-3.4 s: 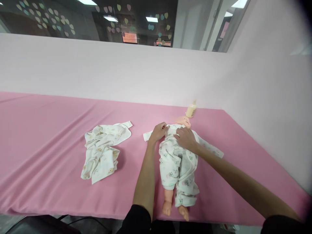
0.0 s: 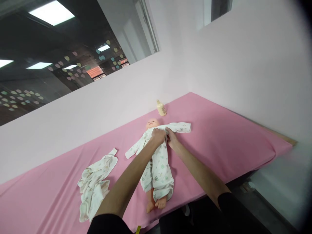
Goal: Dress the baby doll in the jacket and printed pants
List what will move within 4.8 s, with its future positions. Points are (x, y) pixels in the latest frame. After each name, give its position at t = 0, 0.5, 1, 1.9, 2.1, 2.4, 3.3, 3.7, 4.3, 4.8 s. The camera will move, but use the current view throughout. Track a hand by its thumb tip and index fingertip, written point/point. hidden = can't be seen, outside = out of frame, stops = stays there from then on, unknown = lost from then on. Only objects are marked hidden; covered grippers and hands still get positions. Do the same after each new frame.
white printed baby pants: (158, 166) (160, 166) (157, 168) (156, 172) (154, 169) (154, 167) (156, 174) (156, 176) (146, 181) (120, 192)
left hand: (162, 139)/(162, 138) (162, 135)/(163, 133) (144, 195)/(146, 188) (147, 196)/(144, 187) (144, 190)/(142, 182) (144, 195)/(144, 189) (144, 210)/(146, 203) (144, 218)/(144, 200) (143, 216)/(145, 222) (144, 150)/(146, 147)
right hand: (166, 128)/(167, 129) (168, 129)/(169, 129) (172, 153)/(174, 148) (169, 211)/(164, 207) (157, 190)/(152, 189) (153, 186)/(151, 184) (158, 211)/(152, 210) (171, 209)/(163, 201) (177, 216)/(165, 211) (165, 140)/(163, 136)

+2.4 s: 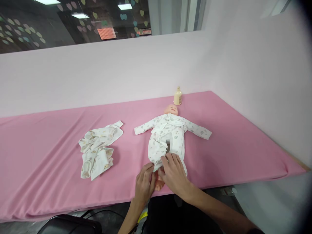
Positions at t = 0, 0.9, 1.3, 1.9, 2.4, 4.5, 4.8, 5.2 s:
white printed baby pants: (167, 150) (168, 156) (168, 158) (170, 160) (179, 162) stops
left hand: (152, 171)/(155, 166) (149, 185)/(152, 179) (148, 191)/(152, 175) (148, 190)/(148, 194) (158, 131)/(160, 129) unknown
right hand: (163, 167)/(161, 164) (165, 189)/(160, 187) (179, 191)/(174, 183) (186, 199)/(176, 191) (183, 127)/(181, 123) (179, 124)/(175, 126) (179, 123)/(174, 126) (178, 123)/(174, 128)

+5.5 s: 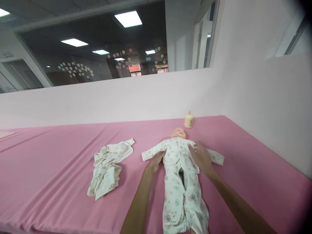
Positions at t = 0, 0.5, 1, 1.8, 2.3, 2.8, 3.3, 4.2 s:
left hand: (167, 150)/(170, 154) (173, 140)/(175, 140) (176, 141)/(178, 141) (173, 138)/(174, 141) (172, 139)/(173, 141) (177, 143)/(180, 141) (175, 143)/(175, 146) (177, 143)/(176, 146)
right hand: (188, 144)/(190, 142) (176, 137)/(175, 138) (178, 136)/(180, 138) (178, 140)/(180, 140) (182, 143)/(181, 145) unknown

